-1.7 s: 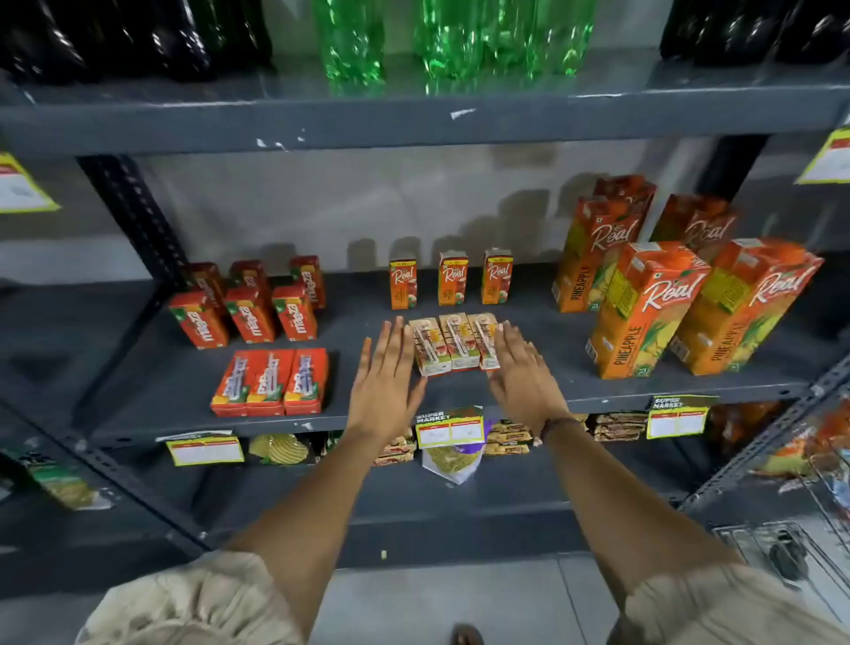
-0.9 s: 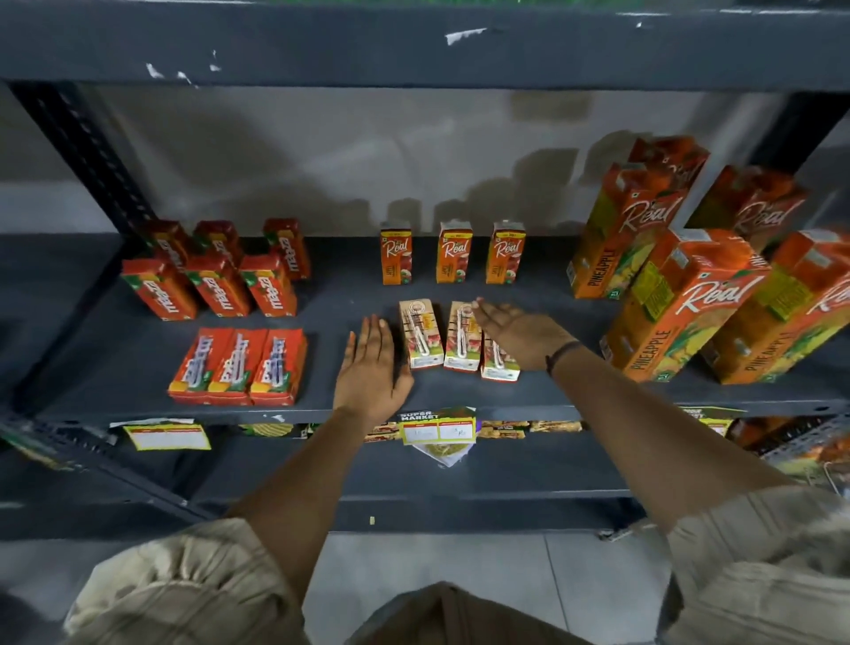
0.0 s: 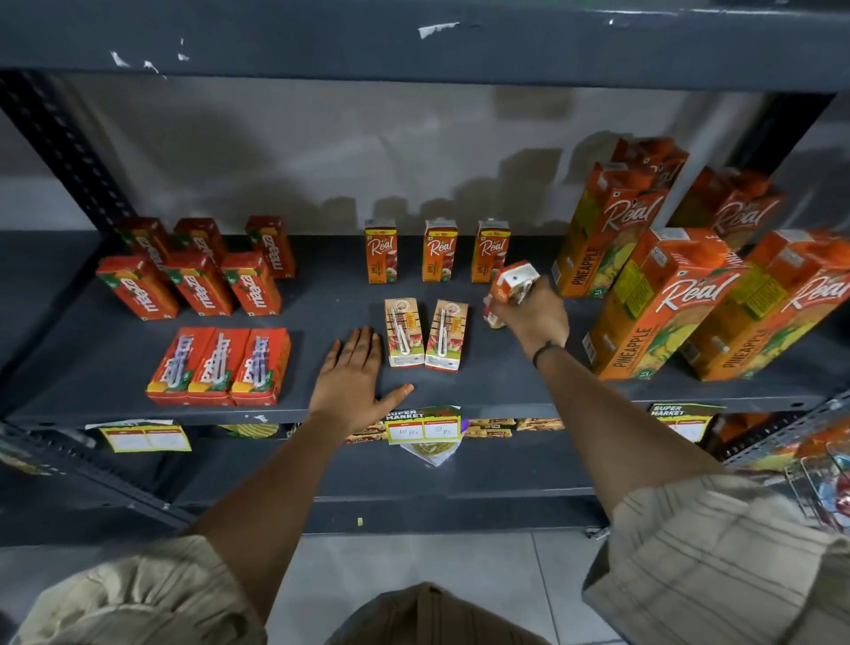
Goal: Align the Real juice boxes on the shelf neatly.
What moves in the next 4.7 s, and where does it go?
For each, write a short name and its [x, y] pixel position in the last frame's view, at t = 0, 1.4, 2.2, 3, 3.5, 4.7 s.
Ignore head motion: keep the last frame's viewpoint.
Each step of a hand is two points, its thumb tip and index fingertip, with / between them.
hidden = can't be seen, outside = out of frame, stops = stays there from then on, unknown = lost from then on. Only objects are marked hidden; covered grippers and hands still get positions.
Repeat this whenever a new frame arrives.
small Real juice box: [509, 291] [494, 299] [490, 289] stops
small Real juice box: [446, 334] [446, 334] [444, 343] [437, 290] [431, 306] [419, 300]
right hand: [489, 297]/[525, 287] [502, 289]/[478, 257] [448, 321]/[427, 313] [428, 301]/[456, 254] [419, 262]/[455, 273] [452, 285]/[418, 276]

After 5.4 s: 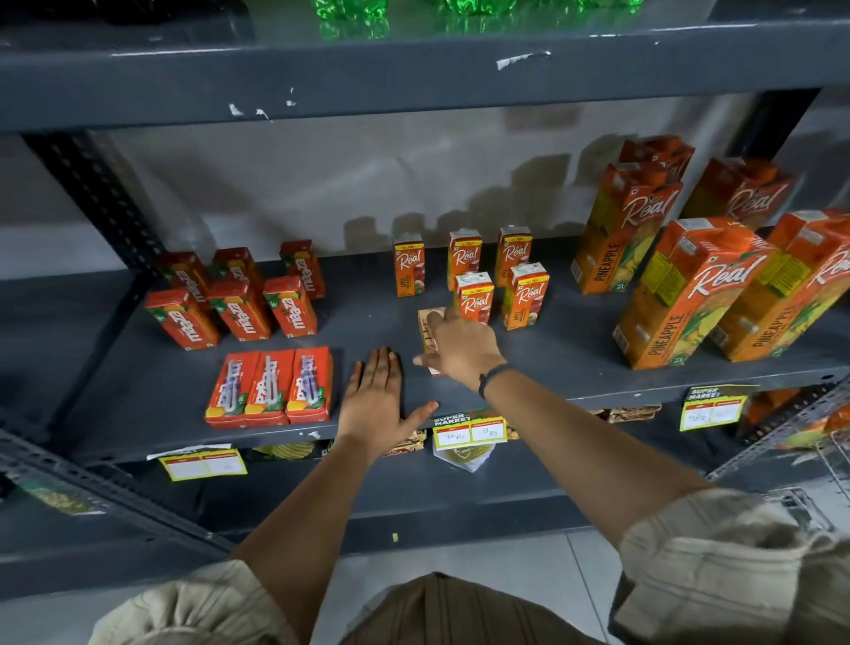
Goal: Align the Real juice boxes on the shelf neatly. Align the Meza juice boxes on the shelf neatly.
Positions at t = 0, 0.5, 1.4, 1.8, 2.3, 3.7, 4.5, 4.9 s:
small Real juice box: [430, 335] [426, 337] [422, 323] [424, 314] [420, 314] stops
red Maaza juice box: [309, 383] [309, 383] [309, 383] [309, 383] [309, 383] [299, 407] [269, 409] [280, 349]
left hand: [432, 400]/[392, 351] [424, 420]/[387, 358] [424, 420]/[386, 357] [423, 419]/[387, 356] [423, 416]/[387, 357] [227, 442]/[206, 380] [231, 449]/[209, 377] [224, 452]/[209, 377]
right hand: [418, 355]/[436, 324] [424, 368]/[423, 344] [422, 313]/[425, 283] [430, 292]/[424, 275] [408, 296]/[415, 268] [346, 448]/[307, 362] [309, 405]/[291, 373] [299, 338]/[334, 300]

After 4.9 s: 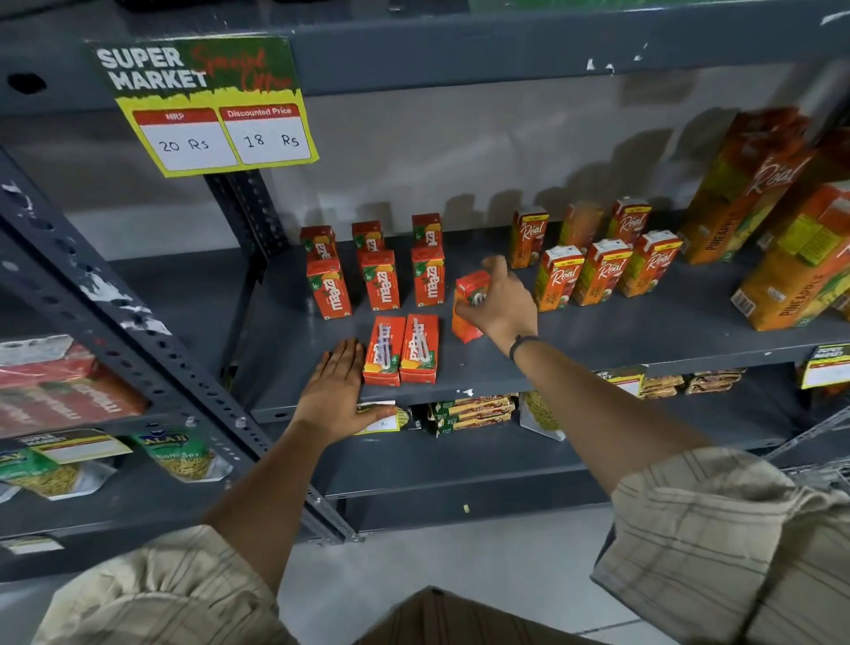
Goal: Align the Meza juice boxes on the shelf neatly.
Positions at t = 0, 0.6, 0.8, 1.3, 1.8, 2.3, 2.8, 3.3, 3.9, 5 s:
red Maaza juice box: [469, 306] [466, 320] [468, 322] [467, 318] [441, 314] [432, 306] stops
red Maaza juice box: [420, 347] [420, 347] [420, 347] [420, 347] [420, 347] [410, 349] [413, 360] [411, 370] [406, 351] [384, 312]
red Maaza juice box: [384, 350] [384, 350] [384, 350] [384, 350] [384, 350] [384, 350] [384, 350] [384, 350] [384, 350] [371, 362]
left hand: [394, 407]/[359, 341] [390, 399]/[348, 344] [390, 399]/[348, 344] [384, 401]/[340, 347] [379, 403]/[331, 347] [378, 403]/[331, 346] [379, 419]/[332, 347] [378, 417]/[333, 346] [376, 419]/[334, 346] [365, 404]/[321, 352]
right hand: [455, 302]/[483, 266] [456, 303]/[466, 291] [438, 288]/[463, 288] [468, 317]/[471, 288] [442, 314]/[440, 279] [396, 349]/[405, 308] [427, 404]/[405, 357] [401, 328]/[410, 309] [419, 334]/[405, 306] [349, 341]/[340, 318]

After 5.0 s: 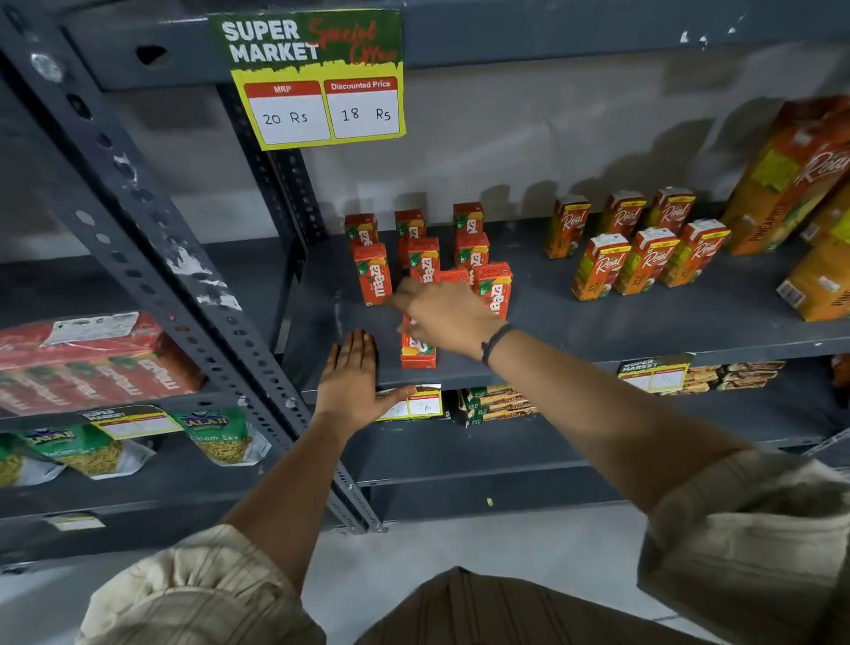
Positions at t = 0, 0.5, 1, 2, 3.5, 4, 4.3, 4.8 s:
red Maaza juice box: [493, 290] [493, 290] [493, 290] [493, 290] [475, 293] [474, 303] [476, 321] [476, 326]
red Maaza juice box: [454, 279] [454, 279] [454, 279] [454, 279] [441, 298] [439, 306] [437, 325] [437, 332]
red Maaza juice box: [417, 346] [406, 341] [407, 328] [391, 311] [400, 306] [400, 312] [398, 328] [398, 333]
left hand: [411, 387]/[365, 336] [404, 394]/[356, 337] [400, 401]/[358, 335] [402, 396]/[357, 334] [426, 337]/[411, 305] [426, 344]/[410, 314] [425, 361]/[409, 335] [426, 366]/[412, 337]
right hand: [401, 323]/[391, 301] [413, 366]/[401, 334] [385, 307]/[404, 286] [392, 303]/[399, 272] [454, 329]/[460, 296] [453, 336]/[459, 307] [453, 356]/[458, 326] [451, 361]/[459, 329]

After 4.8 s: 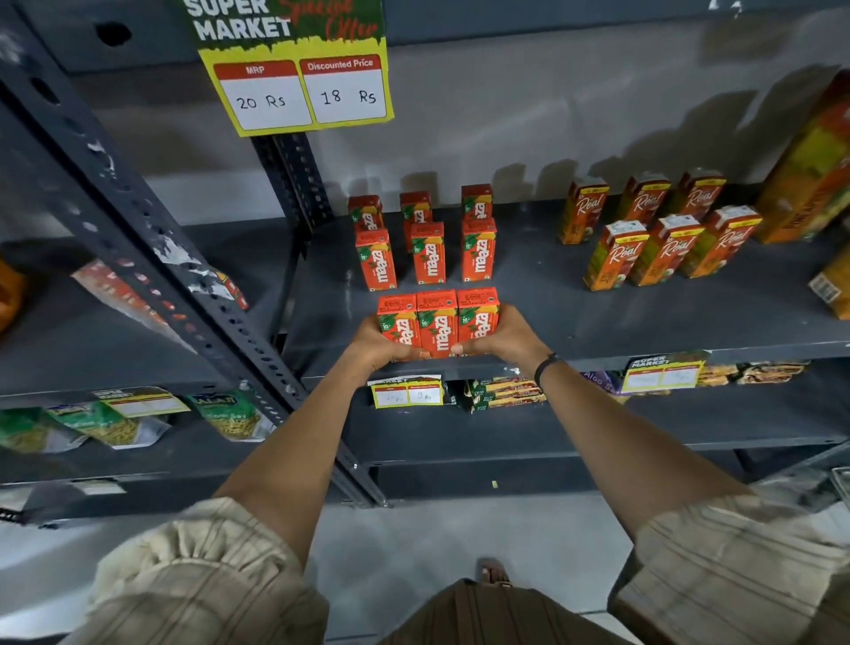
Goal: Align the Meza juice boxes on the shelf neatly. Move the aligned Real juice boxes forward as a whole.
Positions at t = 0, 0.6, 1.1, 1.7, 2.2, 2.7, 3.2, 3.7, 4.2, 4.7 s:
small Real juice box: [720, 241] [720, 241] [720, 241] [715, 240] [698, 242] [699, 247] [730, 277] [757, 301] [747, 290] [752, 291]
small Real juice box: [665, 249] [665, 249] [665, 249] [665, 249] [666, 248] [665, 250] [692, 279] [714, 303] [709, 295] [715, 295]
small Real juice box: [615, 255] [615, 255] [615, 255] [615, 253] [631, 249] [630, 250] [654, 277] [672, 303] [669, 292] [673, 298]
left hand: [426, 357]/[413, 327] [414, 364]/[369, 351] [611, 317]/[587, 295] [631, 281]/[596, 248] [655, 280]/[626, 247] [652, 280]/[623, 246] [676, 311]/[655, 279] [694, 338]/[669, 304] [691, 328]/[668, 294] [686, 341]/[632, 285]
right hand: [451, 353]/[462, 319] [495, 341]/[510, 299] [673, 301]/[669, 294] [693, 271]/[703, 237] [672, 272]/[668, 240] [673, 275]/[666, 247] [695, 307]/[691, 278] [723, 332]/[710, 300] [715, 323]/[704, 289] [731, 316]/[729, 274]

